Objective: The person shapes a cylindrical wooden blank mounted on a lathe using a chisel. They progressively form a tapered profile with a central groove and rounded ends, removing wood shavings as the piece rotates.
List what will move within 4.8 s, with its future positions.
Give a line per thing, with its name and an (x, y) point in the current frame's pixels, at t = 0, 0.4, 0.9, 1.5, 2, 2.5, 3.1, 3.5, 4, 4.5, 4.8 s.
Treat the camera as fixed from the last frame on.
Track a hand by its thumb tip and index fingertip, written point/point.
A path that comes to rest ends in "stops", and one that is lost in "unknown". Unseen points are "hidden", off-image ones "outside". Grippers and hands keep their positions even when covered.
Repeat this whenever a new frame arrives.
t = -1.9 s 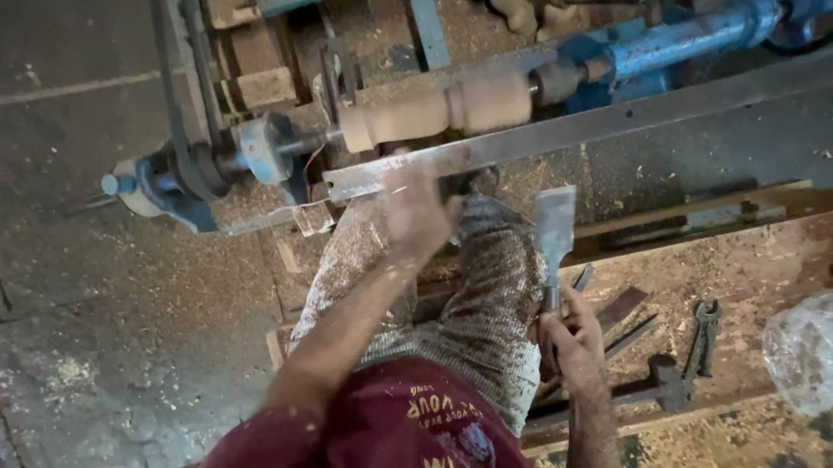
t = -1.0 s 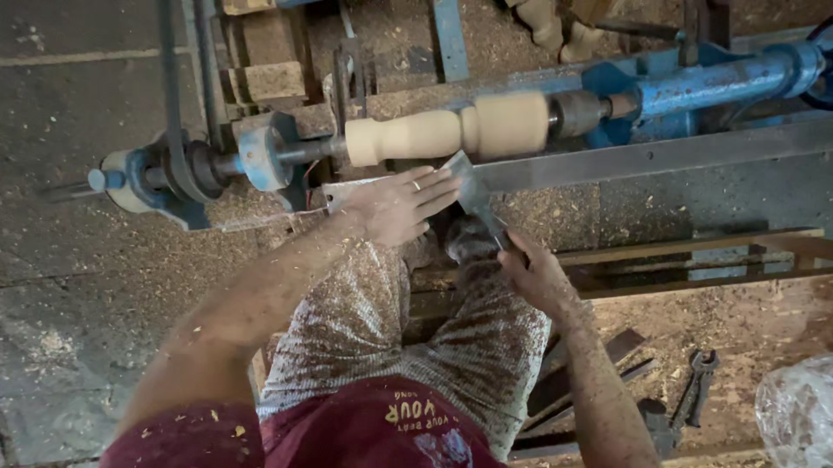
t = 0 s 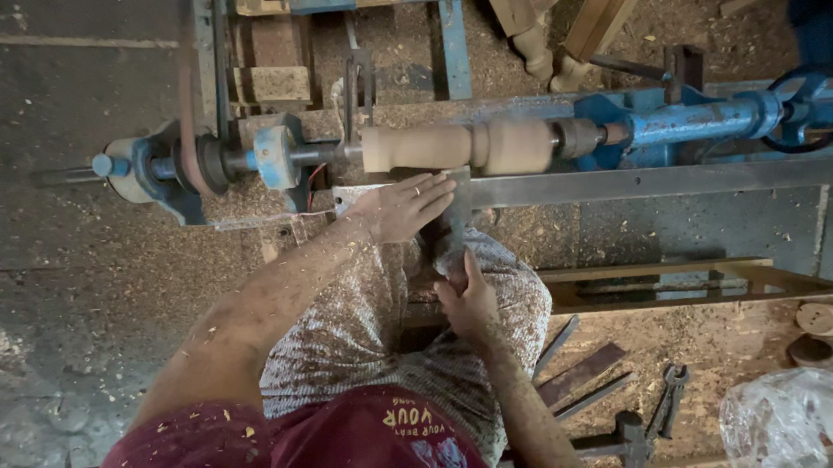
wide flat chisel: (456, 237) (449, 237) (439, 241) (431, 241) (439, 245) (421, 242) (414, 242) (410, 242) stops
left hand: (417, 215)/(449, 191) (422, 215)/(446, 189) (424, 217)/(437, 192) (424, 211)/(433, 193) (388, 227)/(420, 206) (376, 227)/(396, 200) (377, 222)/(395, 197) (379, 221)/(392, 196) (373, 226)/(390, 198) stops
right hand: (439, 284)/(470, 245) (431, 289)/(464, 252) (413, 285)/(450, 247) (408, 287)/(433, 253) (446, 274)/(443, 253) (425, 272)/(429, 246) (412, 274)/(414, 249) (406, 274)/(414, 245) stops

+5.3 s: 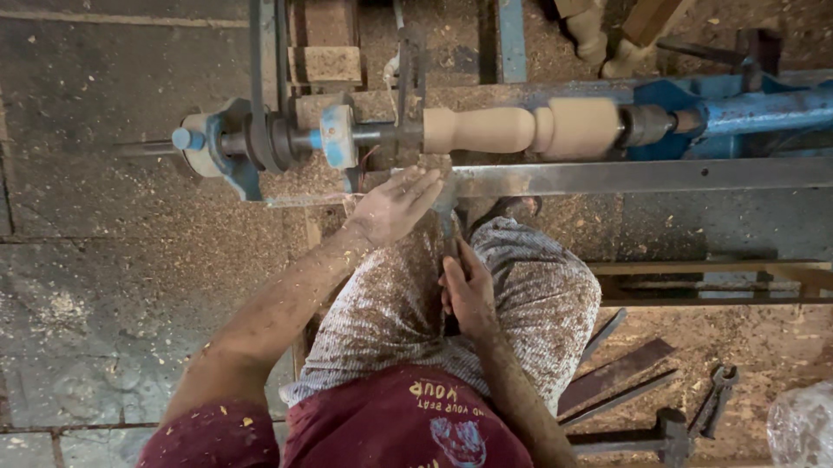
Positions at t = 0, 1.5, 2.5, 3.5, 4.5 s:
left hand: (414, 212)/(436, 182) (415, 218)/(441, 180) (423, 212)/(441, 180) (362, 147)/(363, 143) (418, 221)/(445, 188)

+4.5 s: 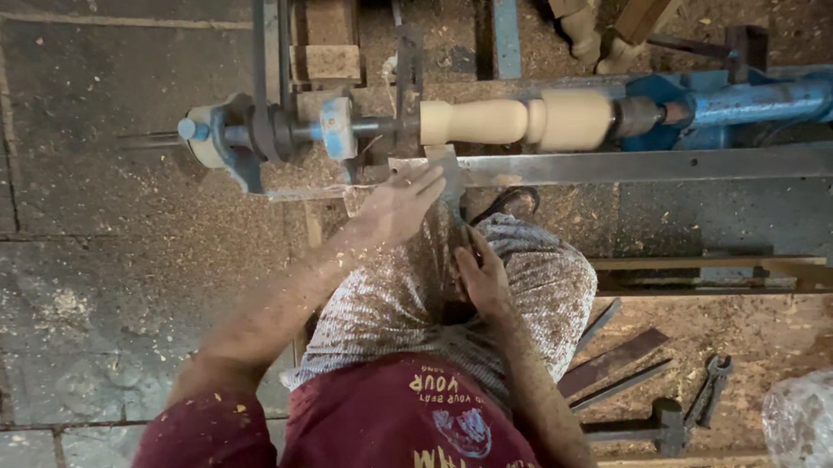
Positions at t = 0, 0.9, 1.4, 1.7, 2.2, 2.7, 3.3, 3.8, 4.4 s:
wide flat chisel: (456, 218) (666, 393) (636, 383) stops
narrow dark chisel: (596, 326) (596, 326) (604, 321) (619, 332) (469, 225) (453, 219) (426, 214) stops
left hand: (416, 209)/(442, 178) (541, 274)/(536, 232) (449, 222)/(442, 193) (364, 210)/(357, 191) (430, 190)/(470, 179) (424, 198)/(450, 173) (420, 182)/(439, 158) stops
right hand: (458, 254)/(461, 231) (614, 375)/(617, 385) (584, 335)/(581, 334) (615, 342)/(611, 347) (473, 257)/(468, 250) (459, 256)/(463, 225) (427, 250)/(442, 221) (427, 247)/(442, 215) (431, 247)/(443, 211)

